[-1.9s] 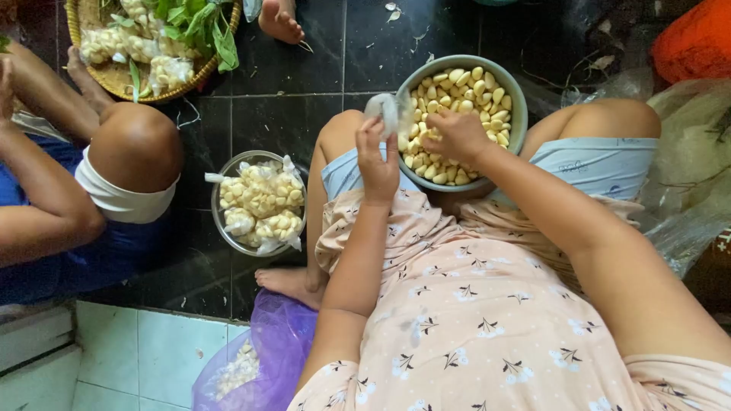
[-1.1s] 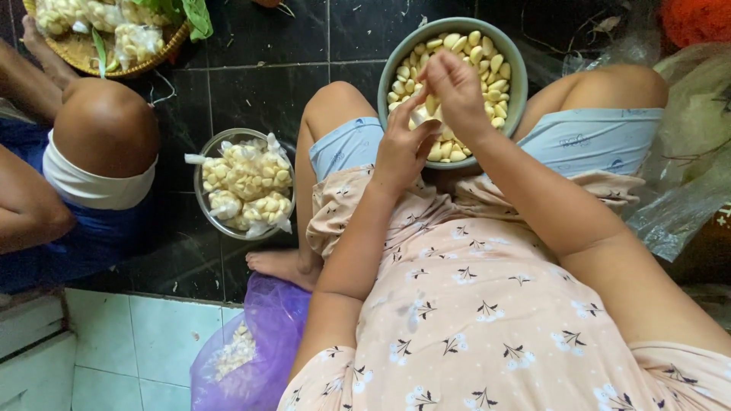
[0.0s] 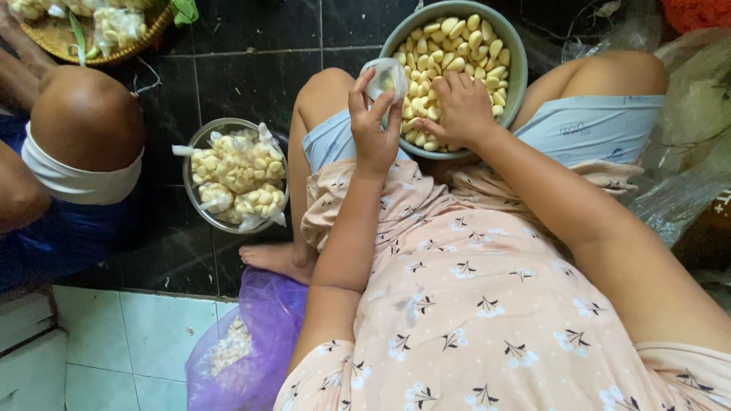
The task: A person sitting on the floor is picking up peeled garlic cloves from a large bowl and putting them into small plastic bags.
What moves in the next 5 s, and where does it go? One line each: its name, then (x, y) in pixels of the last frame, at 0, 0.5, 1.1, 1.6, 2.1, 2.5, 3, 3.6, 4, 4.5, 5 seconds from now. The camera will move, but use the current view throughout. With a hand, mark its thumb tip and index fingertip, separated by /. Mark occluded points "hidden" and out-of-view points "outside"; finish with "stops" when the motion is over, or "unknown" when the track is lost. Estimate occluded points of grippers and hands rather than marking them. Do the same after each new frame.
small clear plastic bag: (385, 81) (387, 81) (388, 84) (433, 85) (437, 94) (438, 88) (440, 92) (437, 97) (455, 90) (452, 125) (474, 157)
handful of peeled garlic cloves: hidden hidden (447, 69) (495, 63) (455, 52) (457, 47) hidden hidden hidden hidden hidden
left hand: (397, 100)/(400, 94) (398, 99)/(402, 95) (400, 103)/(403, 99) (438, 107)/(439, 102) (444, 108)/(446, 104) (445, 110)/(447, 106) (445, 112)/(444, 114) (441, 115)/(440, 110) (419, 82)/(439, 81) (466, 139)/(458, 146) (449, 189)/(448, 186)
right hand: (413, 120)/(435, 89) (415, 128)/(432, 91) (432, 79)/(436, 63) (501, 32)/(489, 36) (467, 23)/(449, 23) (457, 31)/(446, 41) (466, 42)/(433, 57) (445, 81)/(447, 77) (467, 70)/(461, 53) (454, 102)/(484, 99) (503, 94)/(514, 80)

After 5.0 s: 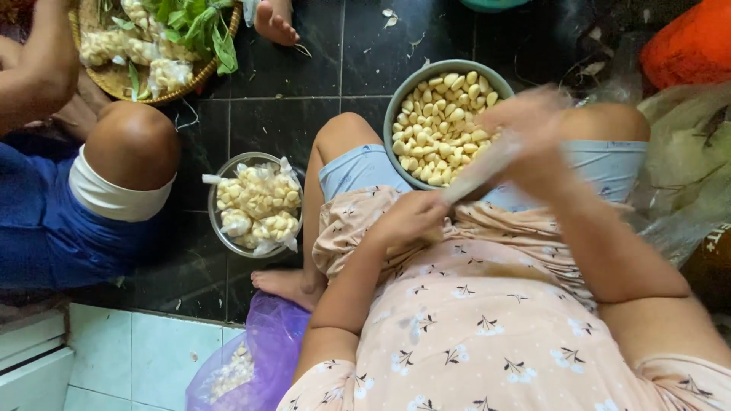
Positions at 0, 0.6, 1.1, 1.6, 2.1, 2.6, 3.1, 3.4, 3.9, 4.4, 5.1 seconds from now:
small clear plastic bag: (468, 183) (423, 159) (458, 173) (431, 182) (440, 180) (431, 180) hidden hidden hidden hidden hidden
small clear plastic bag: hidden hidden hidden hidden hidden hidden hidden hidden (548, 88) (449, 113) (461, 123)
left hand: (448, 213)/(447, 211) (419, 166)/(426, 169) (437, 163)/(444, 167) (438, 175)/(428, 167) (433, 175)/(428, 148) (423, 176)/(419, 176) (228, 199)/(230, 198) (254, 185)/(234, 190) (499, 152)/(474, 96) (475, 163)/(472, 162) (437, 142)/(437, 130)
right hand: (490, 128)/(499, 117) (442, 204)/(449, 201) (456, 154)/(454, 153) (435, 177)/(433, 163) (443, 172)/(441, 169) (436, 174)/(430, 170) (711, 77)/outside outside (532, 104)/(535, 105) (478, 123)/(493, 129) (457, 158)/(456, 130)

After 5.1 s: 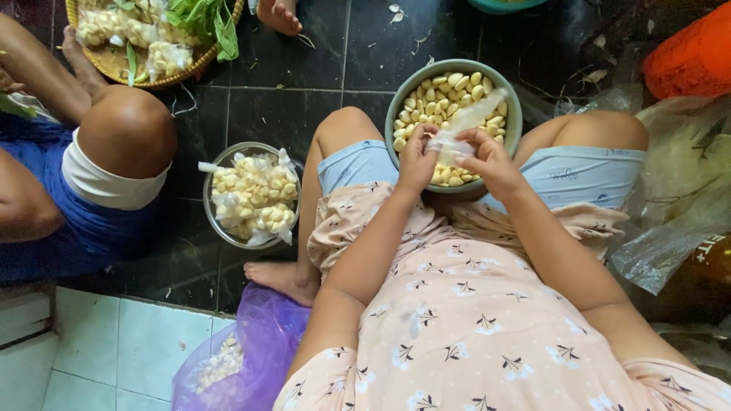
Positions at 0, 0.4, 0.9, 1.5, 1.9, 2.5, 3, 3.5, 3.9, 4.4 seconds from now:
small clear plastic bag: (461, 128) (453, 147) (445, 146) (453, 131) (446, 129) (385, 96) stops
left hand: (437, 145)/(438, 133) (441, 149)/(439, 131) (434, 149)/(431, 141) (441, 150)/(455, 142) (450, 157)/(453, 150) (388, 128)/(396, 112) (389, 125)/(396, 115) (390, 122)/(394, 110) stops
right hand: (456, 162)/(457, 134) (454, 158)/(457, 134) (450, 162)/(456, 136) (453, 139)/(458, 138) (454, 132)/(452, 126) (440, 103)/(456, 86) (440, 105)/(435, 98) (412, 155)/(416, 132) (410, 161)/(418, 134) (458, 90)/(465, 91)

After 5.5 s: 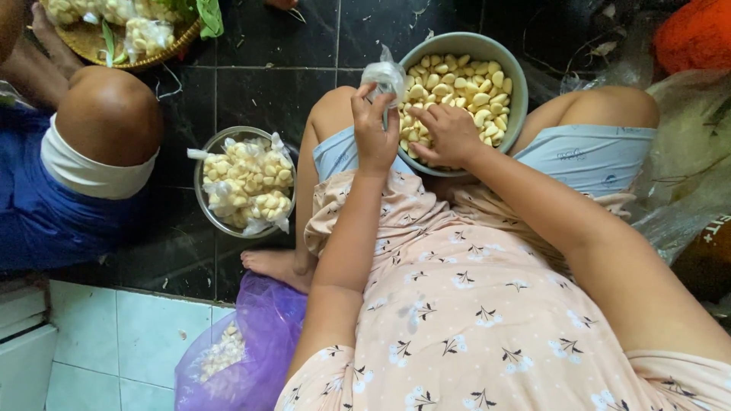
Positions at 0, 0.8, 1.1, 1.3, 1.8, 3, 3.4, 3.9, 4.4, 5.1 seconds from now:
small clear plastic bag: (384, 79) (379, 77) (388, 82) (415, 98) (446, 115) (452, 106) (448, 109) (449, 112) (450, 118) (449, 108)
handful of peeled garlic cloves: hidden (461, 99) (465, 105) (466, 101) (465, 90) (471, 77) (459, 81) (465, 92) (479, 78) hidden
left hand: (392, 107)/(394, 100) (386, 106)/(390, 97) (393, 112)/(399, 101) (417, 128)/(419, 120) (440, 137)/(444, 125) (450, 129)/(449, 128) (450, 132)/(451, 131) (450, 133)/(448, 134) (455, 142)/(457, 141) (447, 138)/(452, 135)
right hand: (409, 145)/(409, 110) (448, 72)/(442, 83) (457, 71)/(441, 81) (465, 67)/(455, 75) (467, 51)/(466, 54) (458, 66)/(464, 67) (465, 60)/(470, 67) (485, 60)/(471, 75) (494, 57)/(481, 71) (441, 107)/(447, 91)

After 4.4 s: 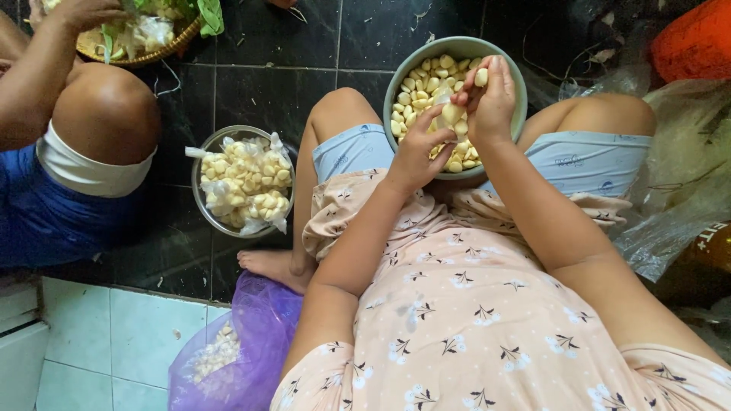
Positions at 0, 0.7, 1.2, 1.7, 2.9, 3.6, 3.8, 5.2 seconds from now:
small clear plastic bag: (450, 119) (449, 109) (448, 104) (450, 107) (419, 87) (422, 83) (423, 81) (437, 98)
handful of peeled garlic cloves: hidden hidden hidden hidden hidden (464, 102) (476, 111) hidden
left hand: (455, 143)/(457, 142) (447, 139)/(452, 136) (442, 139)/(448, 133) (440, 125)/(444, 122) (419, 105)/(418, 85) (414, 104)/(417, 92) (416, 103)/(417, 89) (441, 120)/(447, 118)
right hand: (495, 58)/(482, 72) (442, 108)/(447, 91) (445, 112)/(455, 95) (456, 75)/(465, 74) (440, 114)/(454, 93) (446, 99)/(469, 113) (457, 79)/(447, 86) (449, 62)/(437, 58)

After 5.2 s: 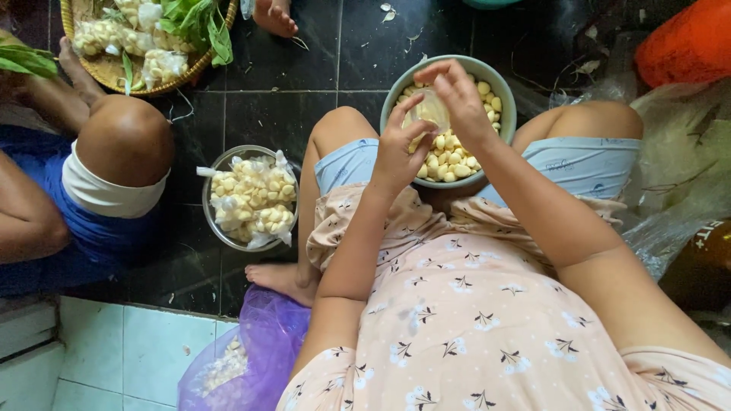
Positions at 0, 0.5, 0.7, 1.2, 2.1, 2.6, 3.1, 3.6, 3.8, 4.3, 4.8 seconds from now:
small clear plastic bag: (427, 113) (427, 106) (416, 115) (475, 161) (427, 147) (443, 170) (440, 176) (435, 167) (425, 164) (422, 167) (255, 152)
left hand: (432, 133)/(437, 131) (422, 124)/(428, 115) (414, 120)/(413, 88) (440, 205)/(449, 215) (435, 168)/(444, 174) (420, 171)/(426, 176) (430, 175)/(421, 174) (414, 171)/(414, 162) (407, 163)/(407, 150) (419, 169)/(414, 167) (254, 165)/(252, 156)
right hand: (434, 79)/(424, 76) (425, 127)/(426, 104) (417, 122)/(445, 121) (497, 130)/(529, 85) (454, 199)/(445, 190) (442, 167)/(450, 163) (418, 153)/(433, 148) (422, 166)/(422, 155) (422, 162)/(433, 129) (418, 163)/(430, 147) (518, 127)/(519, 118)

